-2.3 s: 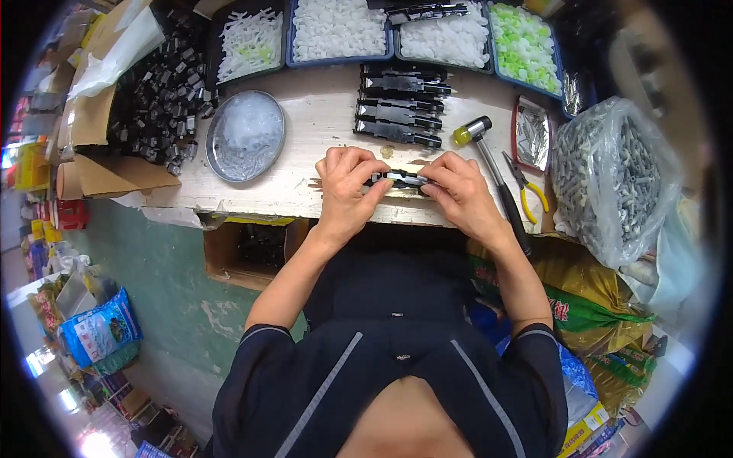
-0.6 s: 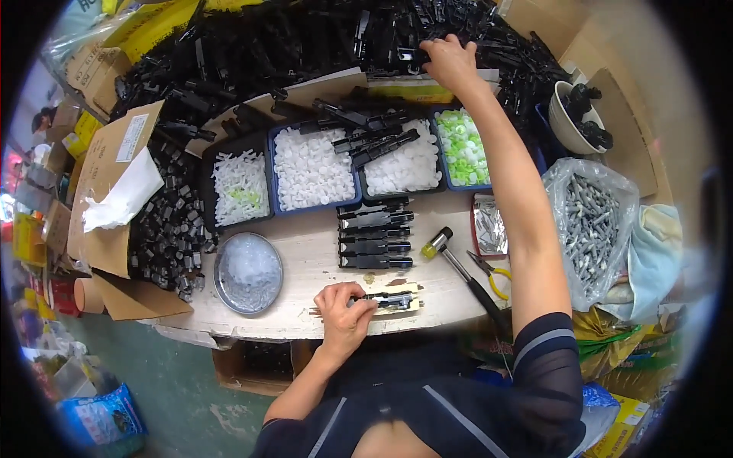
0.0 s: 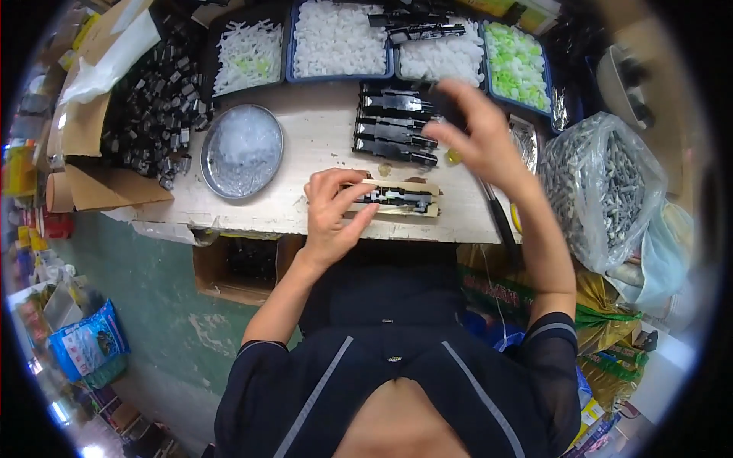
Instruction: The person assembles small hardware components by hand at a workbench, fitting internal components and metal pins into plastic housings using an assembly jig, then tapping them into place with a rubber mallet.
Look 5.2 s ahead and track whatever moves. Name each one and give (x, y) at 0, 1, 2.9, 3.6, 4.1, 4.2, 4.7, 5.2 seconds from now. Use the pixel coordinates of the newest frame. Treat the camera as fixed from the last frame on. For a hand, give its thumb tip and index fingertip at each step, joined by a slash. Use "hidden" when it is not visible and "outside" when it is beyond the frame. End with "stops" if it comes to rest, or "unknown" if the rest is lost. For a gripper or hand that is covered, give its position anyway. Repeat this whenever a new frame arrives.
black housing with metal internals: (393, 198) (388, 203) (387, 200) (369, 195) (400, 201) (403, 177) (394, 122) (398, 123)
black plastic housing cover: (447, 109) (388, 196) (384, 194) (367, 191) (400, 195) (403, 173) (394, 119) (398, 120)
yellow and black rubber mallet: (489, 195) (489, 195) (440, 214) (425, 199) (495, 201) (494, 197) (487, 196) (487, 196)
left hand: (373, 208)/(370, 190) (353, 209)/(366, 185) (352, 201)/(372, 169) (391, 235)/(401, 215) (370, 206)/(395, 192) (378, 187)/(396, 173) (379, 134)/(379, 128) (200, 159)/(188, 156)
right hand: (429, 127)/(438, 83) (428, 185)/(430, 162) (420, 199)/(421, 192) (381, 177)/(391, 177) (479, 171)/(481, 156) (486, 184)/(483, 162) (448, 74)/(434, 51) (445, 39)/(438, 31)

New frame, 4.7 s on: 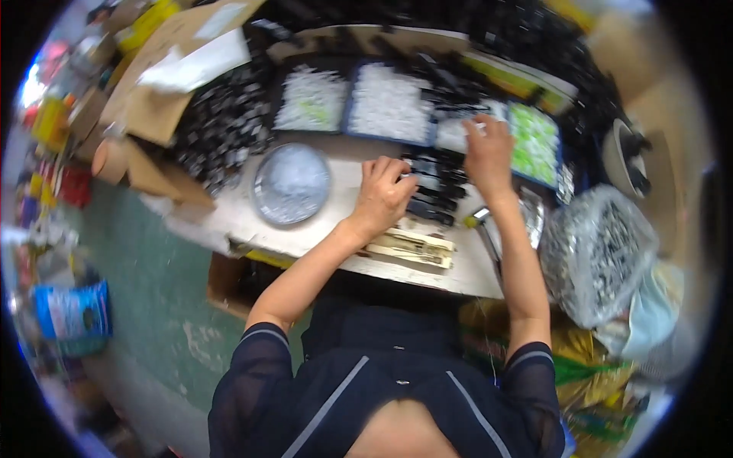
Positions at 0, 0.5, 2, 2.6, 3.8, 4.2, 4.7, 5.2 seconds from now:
small metal clip: hidden (228, 172) (356, 236) (340, 254) (363, 246) (342, 245) (355, 236) (345, 234)
long black plastic housing: (460, 112) (460, 102) (400, 239) (440, 274) hidden hidden hidden hidden
long black plastic housing: hidden hidden hidden hidden hidden (435, 67) (450, 47) (414, 245)
left hand: (412, 190)/(413, 185) (248, 177)/(237, 171) (349, 226)/(351, 217) (327, 243)/(332, 232) (351, 234)/(358, 226) (331, 234)/(339, 226) (345, 227)/(353, 221) (335, 223)/(342, 218)
right hand: (475, 145)/(466, 125) (477, 116)/(472, 109) (411, 252)/(412, 238) (456, 274)/(445, 282) (441, 322)/(432, 313) (443, 91)/(443, 83) (442, 57)/(449, 42) (429, 259)/(435, 245)

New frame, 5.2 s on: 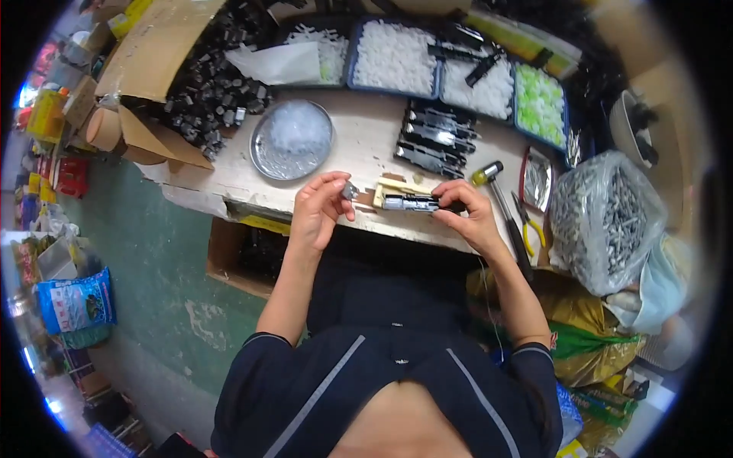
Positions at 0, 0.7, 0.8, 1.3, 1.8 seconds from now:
small metal clip: (349, 191) (381, 195) (395, 197) stops
long black plastic housing: (421, 204) (405, 201) (411, 202) stops
left hand: (338, 181)/(345, 177) (371, 189)/(372, 183) (393, 192)/(392, 185) (390, 190)/(385, 185) (351, 184)/(349, 178)
right hand: (437, 219)/(443, 205) (408, 215)/(403, 194) (417, 205)/(417, 186) (416, 201)/(417, 192) (341, 83)/(340, 78)

